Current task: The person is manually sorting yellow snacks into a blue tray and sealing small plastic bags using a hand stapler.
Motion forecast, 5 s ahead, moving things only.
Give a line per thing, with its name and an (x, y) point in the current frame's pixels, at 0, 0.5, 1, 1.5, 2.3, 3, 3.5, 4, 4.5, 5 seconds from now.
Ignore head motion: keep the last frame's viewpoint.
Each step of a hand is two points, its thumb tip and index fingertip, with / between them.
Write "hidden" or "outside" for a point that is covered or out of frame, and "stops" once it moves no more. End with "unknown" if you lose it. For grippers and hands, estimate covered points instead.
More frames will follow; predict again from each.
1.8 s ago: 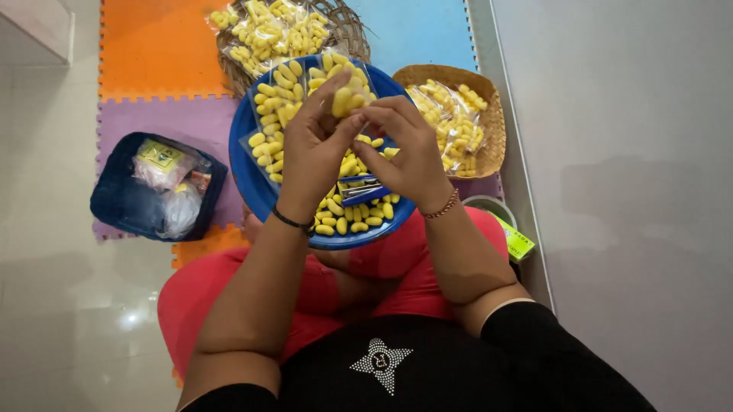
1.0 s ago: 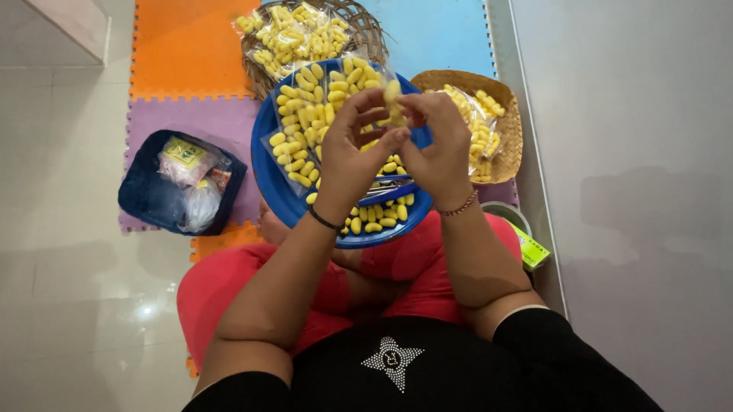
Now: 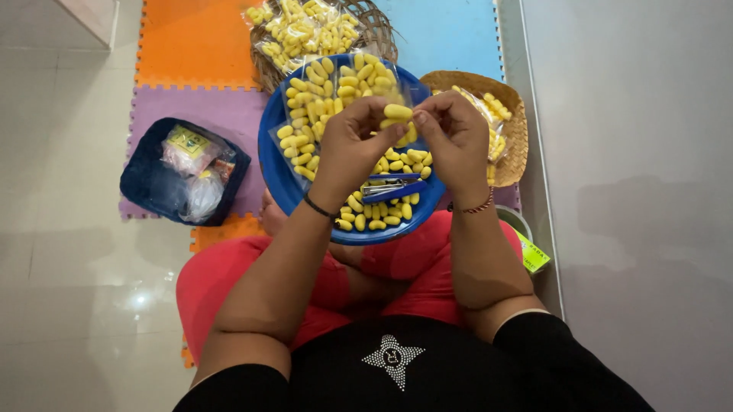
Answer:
small clear bag of yellow snacks: (396, 120) (399, 106) (396, 115) (489, 141) stops
small clear bag of yellow snacks: hidden hidden hidden (343, 130) (353, 138) (364, 155) (368, 179) (369, 182) (377, 186) (378, 185)
left hand: (405, 128)/(395, 110) (410, 122)/(389, 106) (396, 118)/(394, 83) (304, 70)/(292, 39) (306, 78)/(302, 57) (366, 146)/(361, 142) (369, 165)/(362, 159) (366, 154)/(364, 148) (367, 154)/(371, 156) (364, 157)/(369, 159)
right hand: (417, 112)/(418, 109) (416, 106)/(420, 102) (414, 127)/(430, 89) (502, 98)/(514, 80) (360, 124)/(366, 124) (373, 131)/(372, 128) (392, 148)/(380, 141) (397, 151)/(386, 134) (381, 155)/(384, 149) (386, 147)/(382, 151)

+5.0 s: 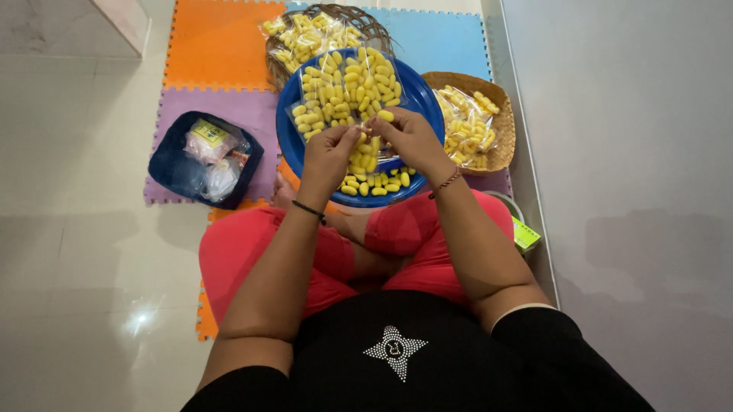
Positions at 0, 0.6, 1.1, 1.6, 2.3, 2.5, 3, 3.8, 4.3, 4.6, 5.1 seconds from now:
small clear bag of yellow snacks: (365, 148) (371, 108) (376, 91) (382, 94) (383, 84) (385, 88) (386, 88) (350, 75) (348, 75) (370, 94) (374, 105)
blue hand stapler: (389, 164) (389, 164) (389, 164) (389, 164) (389, 164) (389, 164) (389, 164) (390, 159) (412, 98) (425, 95) (413, 107)
left hand: (356, 130)/(361, 134) (379, 93)/(372, 89) (377, 82)/(375, 82) (391, 103)/(390, 91) (379, 88)/(375, 85) (381, 88)/(380, 84) (384, 92)/(385, 88) (350, 75)/(349, 72) (353, 79)/(349, 75) (378, 102)/(375, 95) (375, 101)/(377, 95)
right hand: (376, 121)/(373, 126) (381, 93)/(384, 89) (402, 93)/(396, 90) (389, 98)/(392, 96) (391, 101)/(393, 74) (391, 95)/(392, 88) (392, 106)/(396, 81) (395, 180)/(385, 145) (408, 121)/(406, 91) (393, 113)/(420, 67) (390, 114)/(402, 83)

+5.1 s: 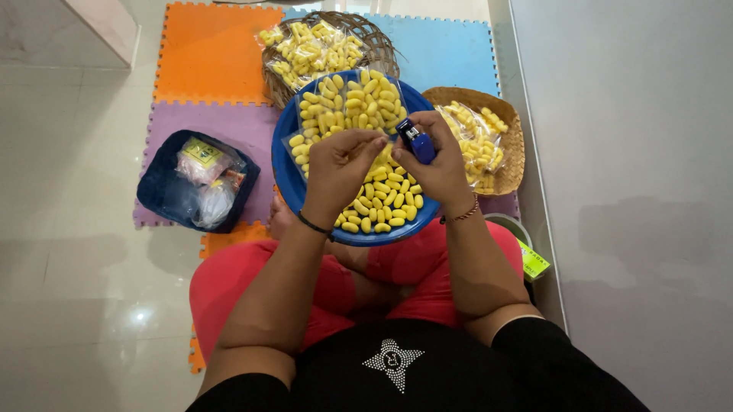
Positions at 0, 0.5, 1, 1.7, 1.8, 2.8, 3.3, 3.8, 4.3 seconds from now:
small clear bag of yellow snacks: (381, 158) (377, 163) (373, 155) (377, 163) (378, 164) (383, 163) (364, 151) (371, 160) (376, 161)
blue hand stapler: (417, 141) (416, 139) (462, 135) (420, 141) (421, 141) (422, 142) (452, 123) (413, 157) (413, 160)
left hand: (380, 141)/(382, 135) (379, 137)/(384, 137) (379, 144)/(373, 131) (381, 137)/(381, 136) (383, 138)/(381, 136) (391, 163)/(393, 154) (373, 147)/(371, 143) (384, 158)/(380, 148) (388, 161)/(387, 153)
right hand: (394, 151)/(407, 121) (392, 149)/(407, 123) (427, 138)/(459, 107) (398, 150)/(413, 122) (398, 149)/(413, 122) (401, 147)/(413, 123) (430, 135)/(443, 104) (402, 182)/(415, 134) (406, 178)/(420, 142)

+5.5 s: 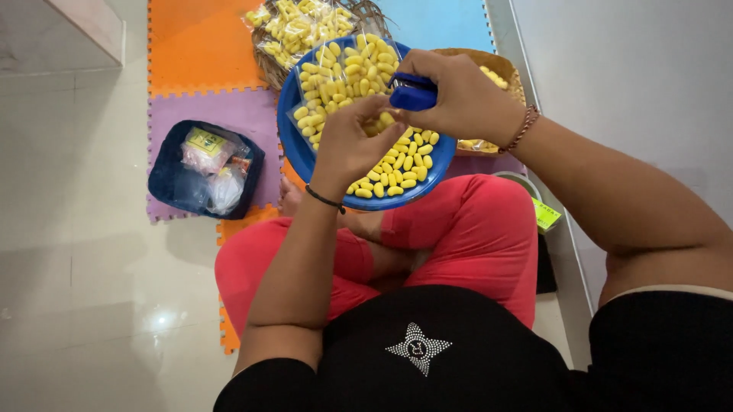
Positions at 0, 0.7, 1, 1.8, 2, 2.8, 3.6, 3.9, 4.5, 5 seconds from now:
small clear bag of yellow snacks: (381, 120) (384, 126) (386, 126) (370, 110) (361, 101) (371, 109) (381, 96) (375, 85) (380, 98) (359, 94)
blue hand stapler: (413, 93) (426, 119) (426, 117) (427, 103) (393, 138) (387, 154) stops
left hand: (400, 128)/(395, 110) (398, 124)/(399, 116) (399, 126)/(400, 117) (378, 108)/(371, 95) (359, 97)/(348, 90) (377, 105)/(364, 96) (389, 105)/(366, 87) (387, 104)/(369, 92) (385, 109)/(371, 81) (380, 114)/(361, 80)
right hand: (393, 118)/(402, 84) (415, 145)/(422, 96) (418, 141)/(424, 99) (414, 132)/(423, 82) (384, 162)/(386, 124) (380, 126)/(385, 108) (384, 111)/(395, 103) (374, 112)/(386, 101) (387, 119)/(396, 103) (370, 123)/(372, 102)

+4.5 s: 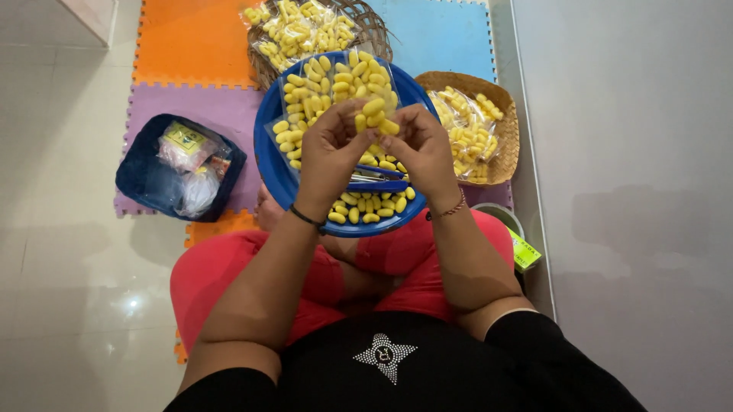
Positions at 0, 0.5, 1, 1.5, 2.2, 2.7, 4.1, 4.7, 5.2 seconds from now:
small clear bag of yellow snacks: (376, 119) (356, 112) (376, 102) (364, 101) (371, 113) (384, 106) (356, 113) (373, 124) (388, 118)
left hand: (379, 130)/(368, 102) (373, 134)/(359, 99) (376, 129)/(354, 101) (369, 131)/(359, 103) (384, 137)/(372, 120) (387, 136)/(362, 114) (361, 129)/(363, 115) (369, 126)/(366, 123) (382, 136)/(371, 118)
right hand: (380, 139)/(391, 125) (363, 142)/(366, 123) (383, 130)/(396, 115) (377, 132)/(369, 128) (376, 137)/(383, 123) (388, 124)/(398, 113) (365, 137)/(362, 122) (376, 134)/(382, 125) (392, 126)/(396, 118)

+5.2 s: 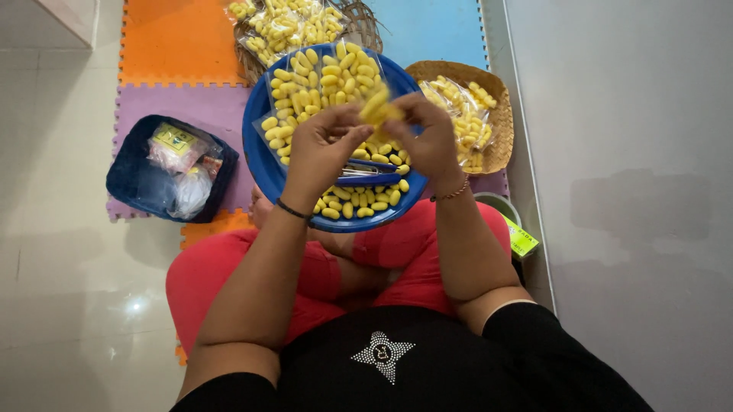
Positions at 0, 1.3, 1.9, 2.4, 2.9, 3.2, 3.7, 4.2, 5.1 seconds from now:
small clear bag of yellow snacks: (379, 112) (461, 125) (471, 133) stops
small clear bag of yellow snacks: (278, 137) (278, 137) (278, 137) (300, 157) (300, 143) (319, 141) (343, 139) (359, 153) (364, 143)
left hand: (374, 131)/(362, 113) (262, 78)/(265, 70) (260, 75)/(265, 65) (258, 81)/(262, 72) (320, 107)/(295, 67) (340, 116)/(335, 91) (359, 125)/(356, 104) (367, 140)/(365, 133) (356, 142)/(357, 138)
right hand: (384, 121)/(388, 112) (480, 93)/(489, 82) (329, 121)/(316, 115) (307, 136)/(291, 127) (320, 114)/(315, 106) (340, 93)/(330, 74) (367, 124)/(362, 93) (373, 141)/(375, 124) (392, 137)/(395, 129)

